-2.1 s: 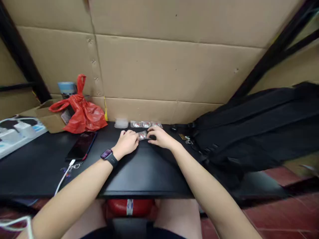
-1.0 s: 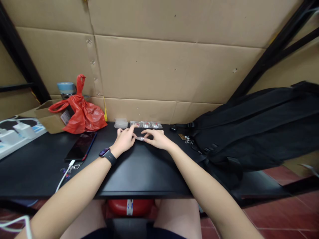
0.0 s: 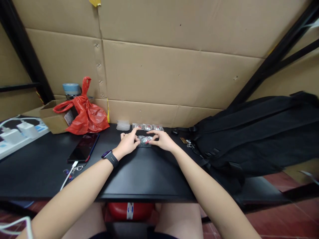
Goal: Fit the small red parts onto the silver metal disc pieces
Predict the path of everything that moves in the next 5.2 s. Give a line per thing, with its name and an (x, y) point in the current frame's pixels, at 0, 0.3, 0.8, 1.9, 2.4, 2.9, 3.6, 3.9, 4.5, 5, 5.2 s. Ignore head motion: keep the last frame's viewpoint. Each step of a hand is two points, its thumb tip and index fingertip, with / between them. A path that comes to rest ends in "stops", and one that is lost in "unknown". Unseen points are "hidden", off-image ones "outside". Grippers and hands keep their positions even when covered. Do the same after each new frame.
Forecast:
clear plastic bag with silver discs: (144, 141) (145, 140) (149, 128) (147, 127) (147, 127) (147, 127) hidden hidden hidden hidden hidden
silver metal disc: hidden hidden (159, 136) (160, 135) (160, 136) (150, 132) (145, 133) (145, 133) (143, 134) stops
left hand: (138, 142)/(141, 130) (140, 142)/(140, 130) (131, 132)/(132, 124) (131, 137)/(131, 140) (134, 131)/(134, 133) (143, 137)/(144, 134) (145, 135)/(140, 132) (145, 134)/(141, 133) (144, 136)/(141, 132) (143, 136)/(140, 132) (142, 137)/(138, 131)
right hand: (149, 143)/(146, 134) (148, 142)/(147, 132) (151, 130)/(152, 123) (159, 138)/(158, 133) (158, 139)/(159, 132) (149, 137)/(151, 128) (144, 141)/(146, 130) (142, 142)/(145, 130) (142, 144)/(145, 131) (142, 144)/(144, 131) (141, 145)/(142, 132)

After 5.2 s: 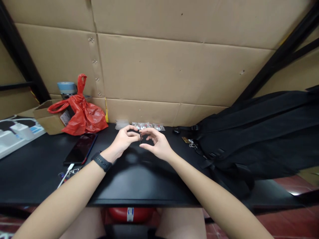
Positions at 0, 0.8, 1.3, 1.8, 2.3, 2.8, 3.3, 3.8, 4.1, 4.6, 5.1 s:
silver metal disc: (140, 137) (141, 134) (144, 133) (147, 132) (147, 132) (146, 131) (146, 133) (146, 132) (147, 130) (144, 133) (144, 134)
left hand: (141, 138)/(137, 131) (143, 136)/(138, 129) (144, 136)/(140, 131) (144, 136)/(145, 134) (144, 137)/(145, 135) (145, 136)/(144, 134) (143, 136)/(145, 133) (144, 136)/(145, 132) (143, 135)/(146, 130) (144, 134)/(136, 127) (144, 135)/(135, 126)
right hand: (140, 146)/(141, 133) (141, 144)/(144, 132) (144, 142)/(147, 131) (148, 142)/(149, 128) (148, 142)/(150, 129) (147, 143)/(149, 130) (146, 143)/(148, 130) (145, 141)/(149, 130) (145, 139)/(150, 128) (143, 142)/(148, 131) (143, 143)/(148, 132)

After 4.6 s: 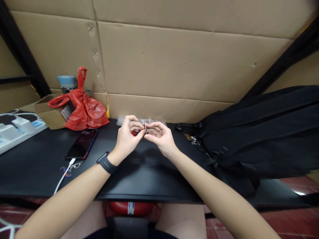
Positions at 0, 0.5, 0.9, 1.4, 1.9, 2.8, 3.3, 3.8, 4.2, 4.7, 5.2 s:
left hand: (145, 130)/(137, 123) (146, 131)/(137, 121) (145, 130)/(145, 131) (145, 130)/(146, 127) (146, 131)/(148, 128) (147, 131)/(149, 131) (147, 133)/(150, 132) (147, 132)/(149, 131) stops

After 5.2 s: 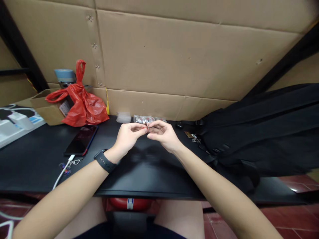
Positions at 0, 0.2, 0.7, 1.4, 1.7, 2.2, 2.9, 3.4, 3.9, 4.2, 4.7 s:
silver metal disc: (148, 129) (146, 129) (146, 129) (147, 129) (148, 129) (147, 129) (146, 125) (143, 138) (149, 152) stops
small red part: (148, 129) hidden hidden hidden (148, 127) (148, 127) (146, 127) (145, 137) (150, 150) stops
left hand: (150, 130)/(148, 128) (149, 129)/(148, 128) (149, 128)/(146, 127) (148, 129)/(145, 129) (149, 128)/(146, 128) (148, 129)/(146, 130) (142, 131)/(149, 123) (145, 134)/(146, 136) (149, 149)/(151, 143) (128, 128)/(129, 126) (134, 128)/(132, 129)
right hand: (147, 138)/(150, 127) (145, 136)/(149, 127) (145, 137)/(149, 128) (146, 138)/(149, 129) (151, 131)/(149, 127) (149, 128)/(149, 131) (151, 127)/(150, 129) (153, 127)/(153, 128) (161, 131)/(160, 127) (160, 130)/(161, 126) (162, 126)/(163, 123)

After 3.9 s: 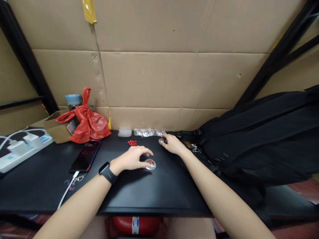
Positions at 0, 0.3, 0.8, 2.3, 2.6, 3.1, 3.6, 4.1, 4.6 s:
silver metal disc: (162, 141) (162, 140) (163, 135) (146, 138) (145, 138) (145, 138) (147, 141) (145, 147) (143, 145)
left hand: (149, 162)/(151, 156) (129, 142)/(130, 139) (134, 141)/(134, 142) (144, 139)/(145, 141) (144, 138)/(145, 140) (144, 140)/(145, 140) (147, 144)/(147, 137) (147, 146)/(147, 144) (141, 143)/(143, 145)
right hand: (161, 143)/(160, 139) (161, 142)/(161, 138) (162, 138)/(163, 135) (145, 147)/(148, 135) (144, 146)/(148, 137) (147, 141)/(146, 143) (148, 144)/(148, 146) (148, 143)/(148, 147) (150, 166)/(149, 164)

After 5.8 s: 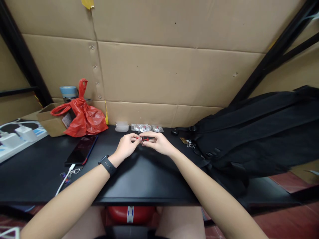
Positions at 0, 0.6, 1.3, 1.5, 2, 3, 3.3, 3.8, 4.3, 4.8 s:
silver metal disc: (147, 141) (150, 140) (153, 137) (155, 135) (158, 143) (154, 148) (151, 148) (148, 145) stops
small red part: (147, 139) (150, 140) (152, 137) (153, 134) (158, 142) (154, 147) (151, 147) (147, 144) hidden hidden
silver metal disc: (141, 141) (148, 140) (151, 137) (153, 134) (155, 143) (152, 148) (149, 148) (146, 145) stops
small clear zip bag: (122, 126) (124, 127) (123, 126) (137, 138) (149, 156) (149, 151) stops
left hand: (141, 140)/(141, 140) (126, 134)/(126, 132) (119, 125)/(121, 122) (136, 139)/(135, 134) (150, 164)/(148, 148) (150, 160)/(151, 145) (150, 158)/(150, 143) (150, 158)/(148, 139) (143, 152)/(145, 145) (143, 151)/(145, 145)
right hand: (143, 145)/(139, 136) (150, 144)/(143, 137) (151, 141)/(146, 134) (154, 139)/(148, 131) (156, 150)/(150, 142) (156, 157)/(151, 149) (154, 153)/(147, 146) (149, 149)/(144, 140) (148, 151)/(145, 146) (155, 152)/(145, 145)

